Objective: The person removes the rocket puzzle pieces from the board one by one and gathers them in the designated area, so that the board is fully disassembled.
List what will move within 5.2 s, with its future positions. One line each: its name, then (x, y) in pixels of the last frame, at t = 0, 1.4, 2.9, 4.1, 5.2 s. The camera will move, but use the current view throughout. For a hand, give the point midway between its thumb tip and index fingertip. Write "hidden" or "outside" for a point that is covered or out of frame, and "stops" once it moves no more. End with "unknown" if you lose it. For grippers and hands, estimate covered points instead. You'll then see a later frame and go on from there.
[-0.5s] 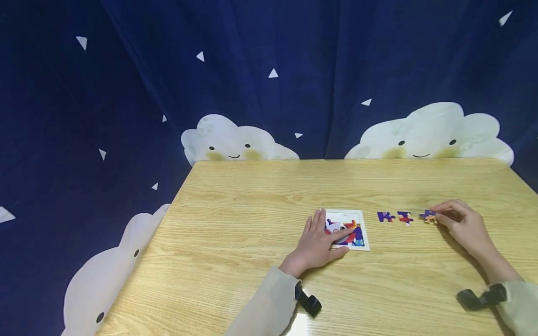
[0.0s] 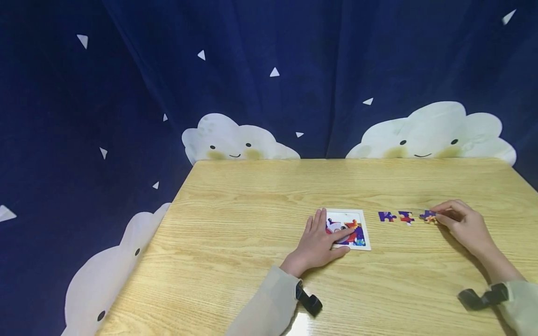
right hand: (437, 212) (430, 212) (379, 215) (334, 224) (333, 224)

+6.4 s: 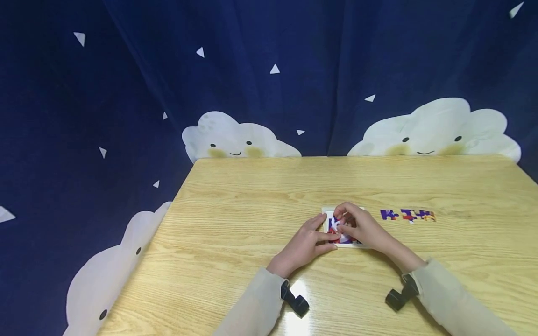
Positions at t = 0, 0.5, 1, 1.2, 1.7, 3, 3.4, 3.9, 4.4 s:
purple, white and red puzzle piece: (335, 224) (335, 223) (340, 222) (345, 222) (360, 224) (395, 232) stops
right hand: (337, 221) (338, 217) (343, 215) (348, 216) (363, 219) (397, 226) stops

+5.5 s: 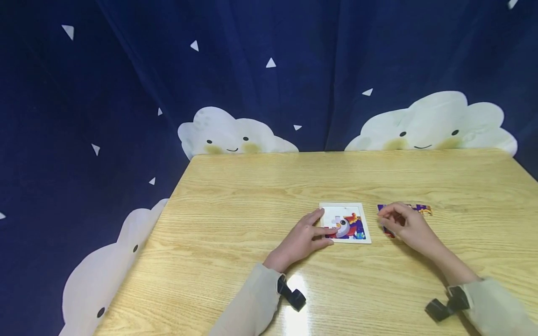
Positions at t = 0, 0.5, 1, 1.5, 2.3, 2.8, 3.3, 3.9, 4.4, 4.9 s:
white rocket window puzzle piece: (341, 222) (341, 222) (341, 222) (341, 222) (341, 222) (342, 222) (342, 221) (347, 221) (358, 220) (376, 222)
right hand: (380, 219) (352, 220) (347, 222) (347, 222) (348, 221) (348, 221) (350, 217) (356, 216) (366, 217) (384, 217)

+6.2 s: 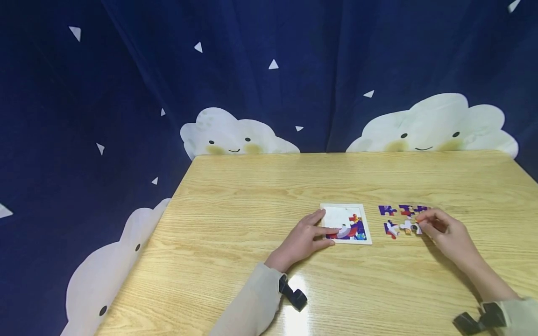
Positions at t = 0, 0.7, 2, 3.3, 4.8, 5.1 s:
right hand: (421, 222) (422, 221) (420, 224) (369, 223) (356, 220) (356, 221)

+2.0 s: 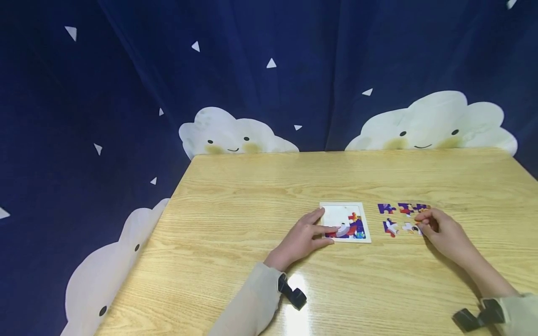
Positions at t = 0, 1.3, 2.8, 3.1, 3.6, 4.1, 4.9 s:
right hand: (419, 222) (368, 221) (356, 219) (356, 220) (356, 220) (356, 219) (362, 218)

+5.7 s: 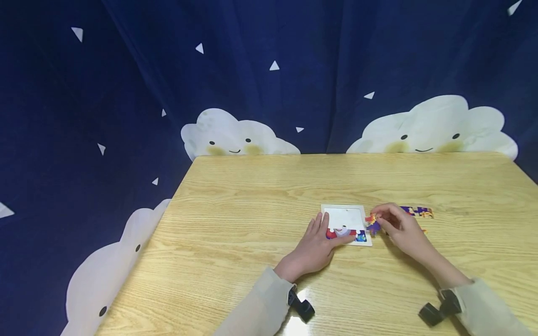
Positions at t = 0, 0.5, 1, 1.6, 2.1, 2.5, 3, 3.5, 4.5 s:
red, orange and purple puzzle piece: (373, 224) (394, 224) (414, 227) (430, 227) (443, 229) (441, 229) stops
right hand: (376, 215) (397, 217) (418, 217) (436, 218) (448, 220) (448, 221) (447, 220) (440, 223) (442, 223)

